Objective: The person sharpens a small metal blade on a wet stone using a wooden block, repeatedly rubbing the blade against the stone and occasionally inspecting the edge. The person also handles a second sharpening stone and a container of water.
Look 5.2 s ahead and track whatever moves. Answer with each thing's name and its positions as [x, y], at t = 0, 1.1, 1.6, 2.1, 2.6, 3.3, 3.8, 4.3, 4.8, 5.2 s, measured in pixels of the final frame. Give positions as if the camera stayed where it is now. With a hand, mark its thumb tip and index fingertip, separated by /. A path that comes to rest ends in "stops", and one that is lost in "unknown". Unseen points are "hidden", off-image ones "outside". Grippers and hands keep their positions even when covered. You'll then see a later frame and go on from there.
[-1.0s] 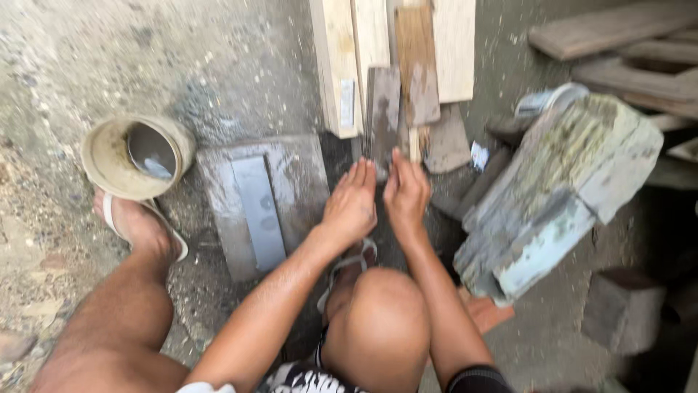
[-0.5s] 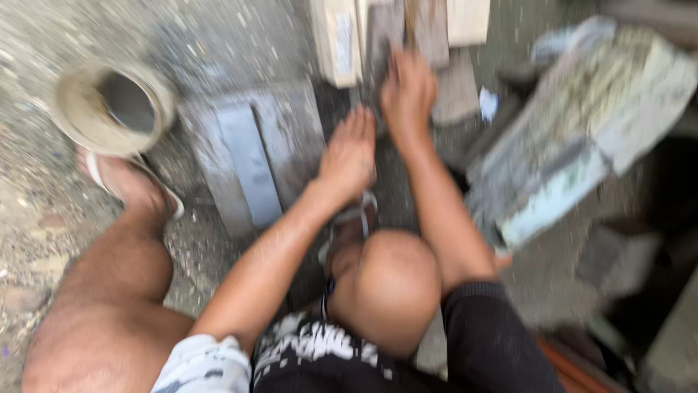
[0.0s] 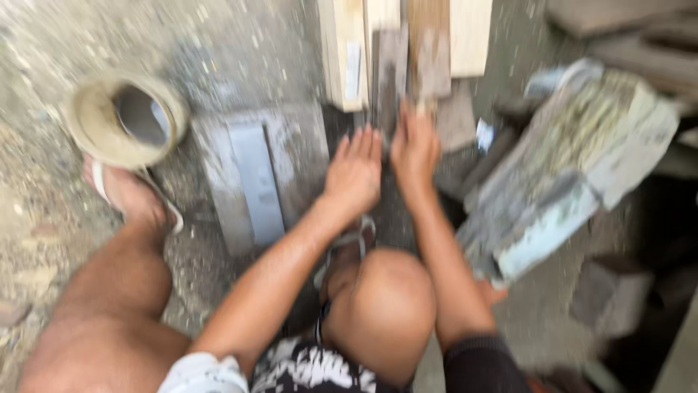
small flat metal blade with holes: [402, 106] [401, 115] [399, 55] [433, 138] [428, 161] [421, 160] [427, 98] [413, 102] [412, 97] [410, 102]
left hand: [369, 169]/[373, 135] [380, 165]/[375, 135] [381, 159]/[375, 130] [366, 133]/[368, 120] [410, 162]/[414, 149] [415, 148]/[414, 149] [402, 140]/[364, 115] [401, 163]/[367, 142] [394, 161]/[367, 139] [391, 150]/[367, 129]
right hand: [403, 111]/[402, 96] [403, 105]/[397, 88] [399, 75]/[395, 64] [444, 136]/[427, 112] [433, 158]/[435, 132] [411, 166]/[410, 161] [424, 96]/[422, 103] [402, 104]/[404, 107] [400, 101]/[411, 107] [396, 90]/[406, 94]

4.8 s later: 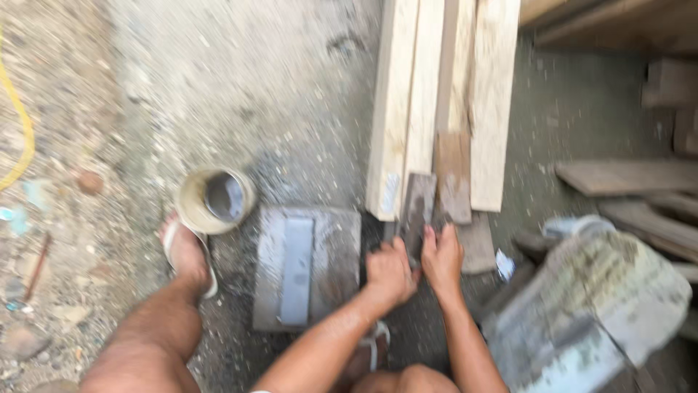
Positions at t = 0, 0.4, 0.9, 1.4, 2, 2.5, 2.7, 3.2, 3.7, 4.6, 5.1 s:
small flat metal blade with holes: [438, 224] [436, 227] [437, 189] [435, 222] [437, 200] [434, 221] [438, 196] [459, 257] [458, 261] [425, 305] [375, 264]
left hand: [417, 275]/[395, 250] [415, 264]/[396, 243] [420, 265]/[396, 243] [415, 274]/[395, 251] [415, 274]/[393, 251] [415, 274]/[392, 251] [417, 274]/[391, 252] [418, 275]/[389, 253] [415, 275]/[386, 251] [342, 235]/[340, 229] [261, 231]/[245, 223]
right hand: [427, 225]/[437, 232] [425, 215]/[434, 220] [427, 206]/[433, 213] [425, 222]/[432, 227] [425, 219]/[432, 222] [424, 219]/[432, 217] [423, 214]/[433, 218] [454, 259]/[454, 263] [452, 265]/[449, 265] [431, 311]/[417, 308] [376, 275]/[371, 268]

